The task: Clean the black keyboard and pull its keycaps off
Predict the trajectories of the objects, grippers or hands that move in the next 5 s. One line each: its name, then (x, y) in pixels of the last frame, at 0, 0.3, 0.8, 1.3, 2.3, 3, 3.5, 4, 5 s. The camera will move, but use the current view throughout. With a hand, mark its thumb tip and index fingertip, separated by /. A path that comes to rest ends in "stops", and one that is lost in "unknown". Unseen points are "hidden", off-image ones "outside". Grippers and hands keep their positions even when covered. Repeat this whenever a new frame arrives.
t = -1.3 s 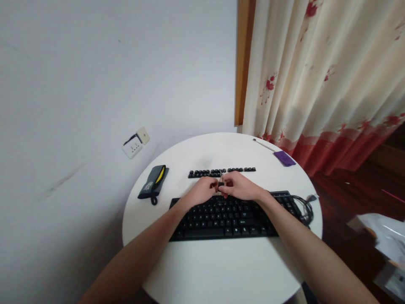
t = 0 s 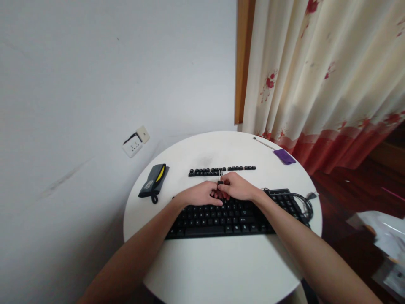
wire keycap puller with black grip: (221, 182) (225, 170) (229, 166) (228, 165) (248, 152) (248, 152) (245, 153) (227, 183) (226, 184)
black keycap: hidden (221, 184) (222, 180) (222, 179) (225, 173) stops
left hand: (223, 205)/(225, 200) (225, 190)/(224, 189) (224, 185)/(228, 179) (223, 183)/(226, 181) (229, 179)/(229, 177) (225, 175)/(227, 166) (221, 173)/(224, 169) (219, 183)/(223, 185) (228, 205)/(232, 199)
right hand: (220, 188)/(223, 194) (223, 174)/(226, 181) (225, 168)/(227, 173) (225, 168)/(226, 173) (245, 151)/(245, 157) (245, 152)/(245, 157) (242, 155)/(241, 162) (226, 188)/(231, 196) (225, 189)/(228, 196)

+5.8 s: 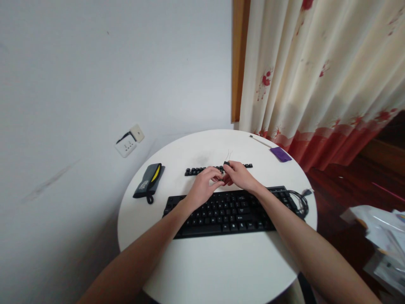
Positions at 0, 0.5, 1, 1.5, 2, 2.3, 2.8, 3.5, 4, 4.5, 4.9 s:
wire keycap puller with black grip: (227, 164) (226, 165) (238, 155) (253, 146) (255, 144) (254, 144) (253, 145) (249, 147) stops
black keycap: (221, 179) (222, 178) (220, 176) (218, 184) (225, 174) stops
left hand: (224, 182)/(224, 180) (223, 182)/(226, 181) (221, 180)/(222, 179) (220, 189)/(220, 187) (229, 179)/(229, 177) (228, 173)/(227, 172) (225, 172)/(226, 165) (217, 175)/(215, 158) (215, 174)/(212, 158) (212, 174)/(209, 158) (209, 174)/(206, 158)
right hand: (222, 166)/(224, 172) (223, 167)/(224, 174) (235, 153)/(234, 162) (252, 144)/(247, 151) (256, 142)/(250, 149) (255, 143)/(248, 150) (253, 143)/(247, 152) (249, 146)/(243, 154) stops

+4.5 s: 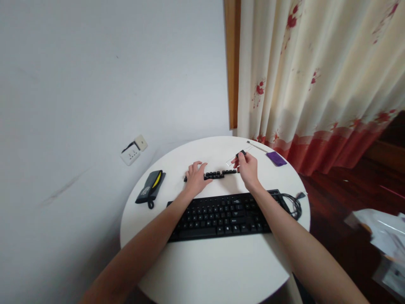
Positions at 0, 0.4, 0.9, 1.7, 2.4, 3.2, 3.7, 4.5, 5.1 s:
wire keycap puller with black grip: (241, 153) (240, 154) (241, 153) (235, 160) (223, 190) (220, 186) (224, 167) (224, 168) (238, 158)
black keycap: hidden hidden hidden hidden hidden hidden (220, 182) (221, 183) (213, 188)
left hand: (210, 179)/(207, 164) (207, 180)/(204, 165) (219, 185)/(220, 187) (223, 191)/(225, 196) (217, 197)/(221, 199) (225, 205)/(223, 203) (223, 186)/(223, 182) (224, 185)/(224, 182) (216, 191)/(215, 190)
right hand: (240, 152)/(235, 160) (239, 153)/(235, 161) (239, 152)/(236, 160) (233, 160)/(231, 168) (224, 196)/(230, 200) (216, 192)/(221, 198) (220, 170)/(225, 178) (219, 170)/(222, 177) (234, 157)/(234, 164)

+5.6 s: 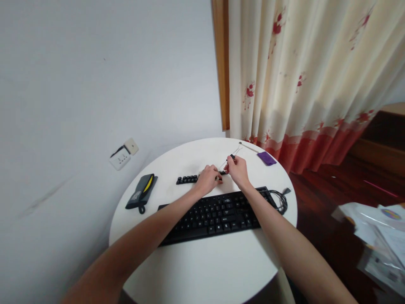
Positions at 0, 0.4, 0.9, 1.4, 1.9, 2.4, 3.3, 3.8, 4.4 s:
wire keycap puller with black grip: (232, 157) (231, 157) (228, 159) (217, 174) (216, 187) (220, 187) (222, 178) (221, 175) (223, 172)
left hand: (222, 182)/(222, 180) (220, 179)/(219, 176) (219, 177)/(218, 173) (216, 196)/(220, 199) (216, 196)/(218, 200) (222, 206)/(220, 204) (221, 197)/(221, 193) (219, 192)/(221, 190) (219, 191)/(221, 187)
right hand: (228, 157)/(228, 164) (226, 157)/(226, 165) (224, 160)/(225, 168) (215, 178)/(217, 179) (214, 192)/(216, 195) (217, 192)/(220, 196) (216, 181)/(221, 188) (217, 178)/(219, 184) (218, 174)/(222, 182)

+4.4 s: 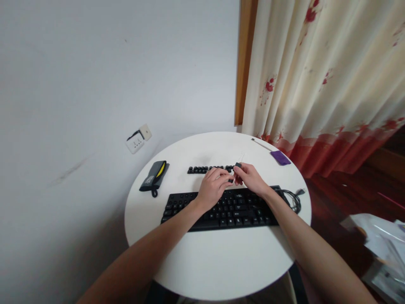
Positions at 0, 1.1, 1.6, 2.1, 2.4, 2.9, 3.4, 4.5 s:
wire keycap puller with black grip: (238, 165) (254, 156) stops
black keycap: (231, 180) (237, 171) stops
black keycap: hidden hidden hidden hidden hidden hidden (241, 194) (230, 178)
left hand: (232, 183)/(234, 180) (240, 174)/(240, 172) (236, 173)/(235, 168) (234, 171)/(235, 166) (238, 179)/(240, 178) (244, 199)/(245, 195) (245, 197)/(243, 195) (230, 182)/(236, 177)
right hand: (233, 167)/(235, 175) (249, 156)/(248, 164) stops

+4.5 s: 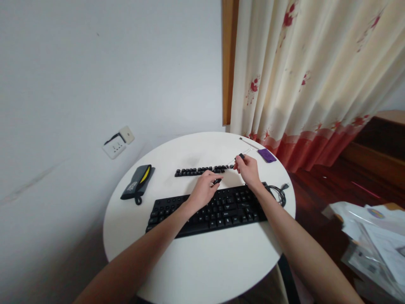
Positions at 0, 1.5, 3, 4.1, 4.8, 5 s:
wire keycap puller with black grip: (241, 156) (252, 152) (255, 150) (226, 183) (230, 175) (233, 171)
black keyboard: (214, 210) (214, 210) (212, 211) (201, 212) stops
black keycap: (218, 180) (230, 169) (227, 171) (227, 171) (227, 171) hidden
left hand: (219, 184)/(224, 178) (229, 172)/(230, 169) (243, 223)/(238, 188) (228, 200)/(227, 197) (228, 195)/(225, 195) (227, 189)/(228, 180)
right hand: (237, 156)/(236, 165) (250, 150)/(247, 158) (251, 151)/(250, 151) (222, 186)/(225, 192) (226, 176)/(230, 183) (228, 172)/(229, 178)

